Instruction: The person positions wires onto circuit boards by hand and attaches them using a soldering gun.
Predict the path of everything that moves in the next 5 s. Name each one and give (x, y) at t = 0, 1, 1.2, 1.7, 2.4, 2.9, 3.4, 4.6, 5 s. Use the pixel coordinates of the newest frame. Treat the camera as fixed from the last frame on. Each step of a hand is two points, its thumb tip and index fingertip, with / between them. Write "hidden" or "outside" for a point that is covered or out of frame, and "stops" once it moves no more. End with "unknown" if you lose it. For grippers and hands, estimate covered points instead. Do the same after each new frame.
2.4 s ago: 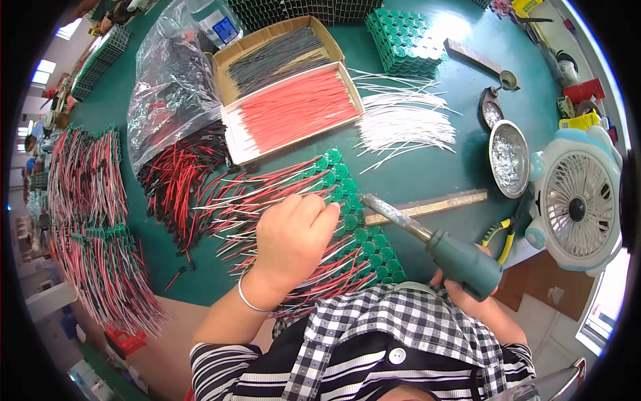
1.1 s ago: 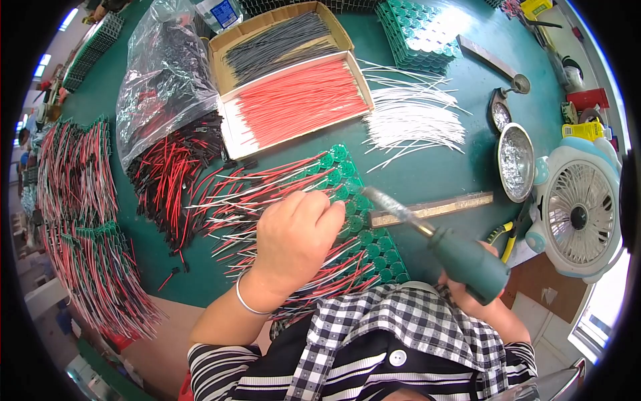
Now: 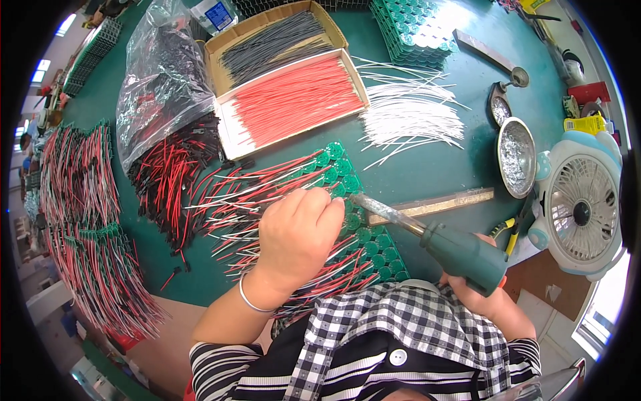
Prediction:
green soldering gun: (456, 252) (506, 224) (508, 221) (516, 224) (497, 237) (485, 242) (464, 267) (460, 264) (452, 265)
long brass-colored metal bar: (433, 206) (433, 206) (433, 206) (420, 186) stops
left hand: (333, 211)/(334, 208) (336, 221)/(340, 207) (367, 241)/(371, 211) (348, 193)/(352, 173) (340, 276)/(347, 250) (312, 257)/(340, 212) (334, 228)/(339, 222) (335, 229)/(340, 224) (336, 223)/(339, 224)
right hand: (452, 269)/(441, 249) (493, 256)/(482, 222) (497, 247)/(484, 219) (503, 253)/(489, 219) (481, 271)/(475, 229) (471, 275)/(465, 234) (448, 285)/(440, 274) (447, 278)/(439, 268) (441, 280)/(436, 273)

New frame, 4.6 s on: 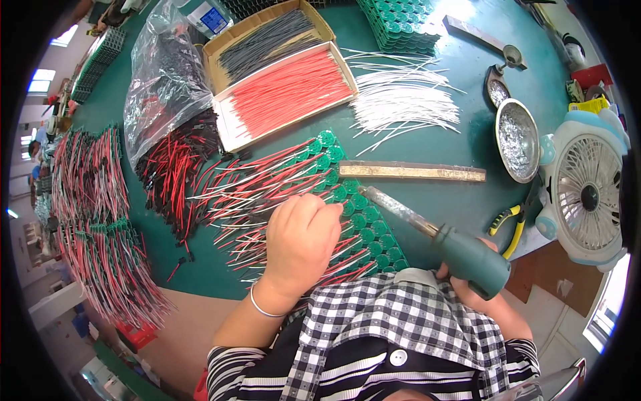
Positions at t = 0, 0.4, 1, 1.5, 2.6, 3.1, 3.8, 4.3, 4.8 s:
green soldering gun: (463, 253) (455, 255) (469, 254) (475, 251) (469, 266) (462, 268) (465, 268) (456, 269) (547, 243)
left hand: (333, 217)/(337, 211) (335, 212)/(336, 211) (332, 212)/(334, 208) (311, 226)/(310, 215) (341, 229)/(350, 219) stops
right hand: (449, 267)/(441, 257) (444, 270)/(438, 263) (448, 272)/(442, 259) (455, 267)/(449, 254) (450, 283)/(445, 271) (449, 280)/(445, 272) (450, 278)/(445, 268) (447, 282)/(444, 271) (530, 264)/(524, 231)

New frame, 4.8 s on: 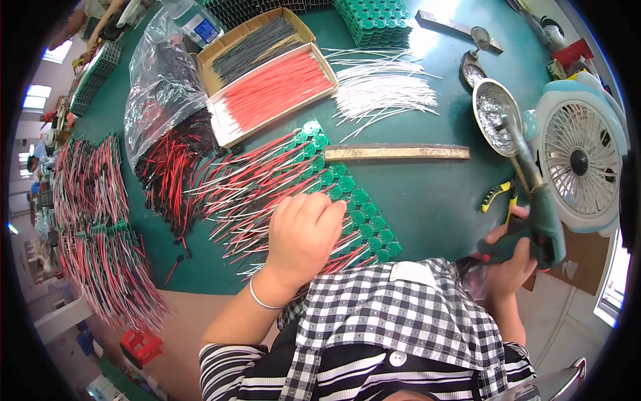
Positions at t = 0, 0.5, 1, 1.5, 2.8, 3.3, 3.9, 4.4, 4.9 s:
green soldering gun: (542, 213) (494, 217) (459, 247) (450, 247) (527, 187) (521, 186) (516, 205) (529, 202) (525, 198)
small bunch of red and black connector wires: hidden hidden hidden hidden (166, 150) (111, 169) (414, 174) (421, 139) (370, 131)
left hand: (331, 216)/(341, 206) (328, 215)/(332, 209) (325, 208)/(326, 205) (325, 208)/(327, 207) (172, 142)/(168, 144) (99, 139)/(103, 134) (402, 180)/(394, 171) (419, 155)/(412, 113) (322, 113)/(326, 105)
right hand: (527, 235)/(517, 205) (477, 246)/(468, 215) (443, 264)/(436, 253) (442, 262)/(434, 249) (516, 209)/(505, 185) (508, 209)/(503, 185) (498, 227)/(495, 201) (516, 219)/(501, 196) (515, 216)/(500, 192)

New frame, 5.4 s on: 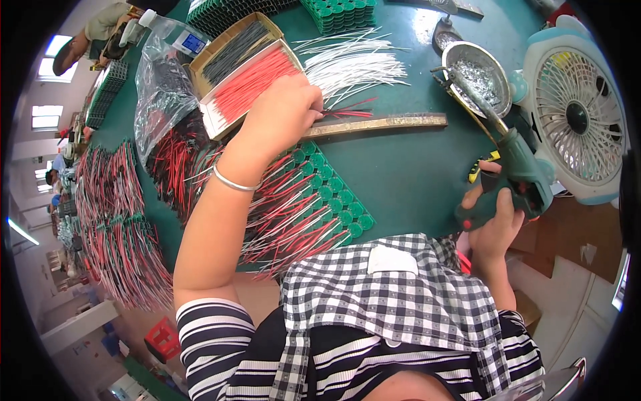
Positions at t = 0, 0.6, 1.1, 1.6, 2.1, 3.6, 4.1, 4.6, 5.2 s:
green soldering gun: (521, 162) (520, 169) (498, 176) (479, 218) (457, 245) (451, 245) (444, 245) (472, 232) (518, 192)
small bunch of red and black connector wires: (344, 111) (344, 111) (344, 111) (344, 111) (344, 111) (344, 111) (344, 111) (344, 111) (368, 111)
red and black connector wire: (322, 113) (335, 192) (355, 207) (321, 198) (330, 197) (332, 193) (332, 194) hidden hidden
left hand: (313, 113)/(314, 104) (306, 195)/(307, 186) (346, 224)/(348, 200) (308, 200)/(308, 190) (318, 212)/(321, 204) (321, 204)/(320, 202) (321, 202)/(320, 201) (321, 203)/(319, 202) (348, 116)/(352, 111)
right hand: (501, 186)/(493, 161) (507, 192)/(490, 166) (482, 206)/(470, 178) (460, 240)/(453, 217) (440, 264)/(434, 246) (438, 265)/(431, 244) (431, 261)/(426, 247) (444, 257)/(443, 237) (505, 222)/(495, 183)

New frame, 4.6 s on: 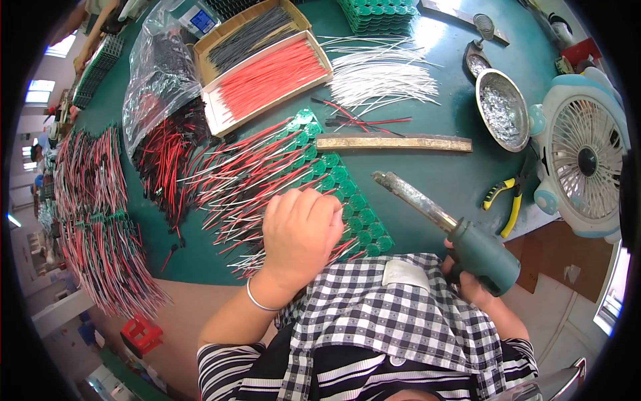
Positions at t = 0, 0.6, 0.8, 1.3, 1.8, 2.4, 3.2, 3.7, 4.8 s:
green soldering gun: (476, 250) (525, 217) (530, 212) (529, 207) (528, 204) (527, 205) (528, 206) (521, 208) (498, 235)
small bunch of red and black connector wires: (361, 120) (391, 121) (389, 118) (357, 105) (369, 166) (366, 179) hidden hidden hidden
red and black connector wire: hidden hidden hidden hidden hidden (361, 191) (362, 184) (362, 170) (371, 253)
left hand: (331, 213)/(332, 211) (369, 123)/(375, 119) (371, 121)/(372, 121) (345, 100)/(341, 98) (356, 154)/(355, 130) (324, 186)/(324, 176) (350, 176)/(346, 172) (352, 176)/(349, 162) (355, 259)/(361, 255)
right hand: (448, 272)/(447, 253) (512, 245)/(504, 206) (516, 240)/(510, 203) (514, 233)/(509, 201) (511, 235)/(502, 201) (514, 229)/(495, 202) (510, 235)/(502, 201) (505, 237)/(500, 201) (485, 262)/(476, 226)

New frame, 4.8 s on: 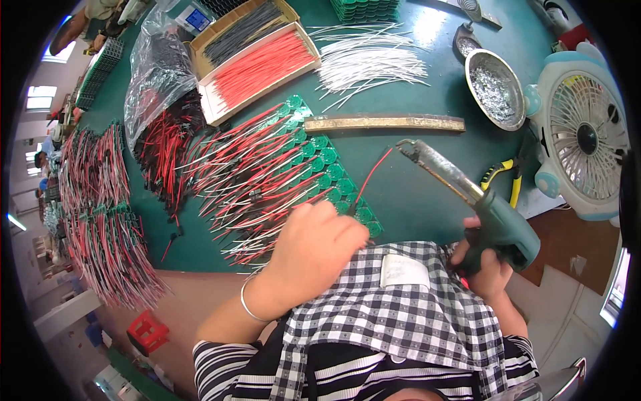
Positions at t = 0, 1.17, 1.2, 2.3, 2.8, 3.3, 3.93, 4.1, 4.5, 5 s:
green soldering gun: (502, 222) (455, 258) (455, 258) (458, 257) (453, 259) (517, 220) (506, 227) (496, 232) (471, 261) (463, 261)
red and black connector wire: (369, 242) (348, 205) (347, 205) (346, 205) (345, 217) hidden hidden hidden hidden hidden
red and black connector wire: (370, 177) (370, 177) (370, 177) (370, 177) (370, 177) (370, 177) (380, 154) (352, 195) (344, 225) (352, 218)
left hand: (351, 247)/(357, 243) (329, 223)/(341, 210) (329, 222)/(340, 210) (336, 217)/(336, 213) (333, 214)/(333, 214) (343, 205)/(341, 195) (354, 164)/(351, 157) (323, 203)/(327, 197) (331, 238)/(339, 226) (335, 233)/(345, 224)
right hand: (489, 250)/(479, 213) (438, 279)/(441, 249) (438, 279)/(441, 248) (442, 274)/(438, 258) (442, 272)/(439, 253) (499, 244)/(488, 206) (483, 254)/(475, 217) (482, 260)/(467, 221) (452, 280)/(450, 262) (447, 278)/(443, 265)

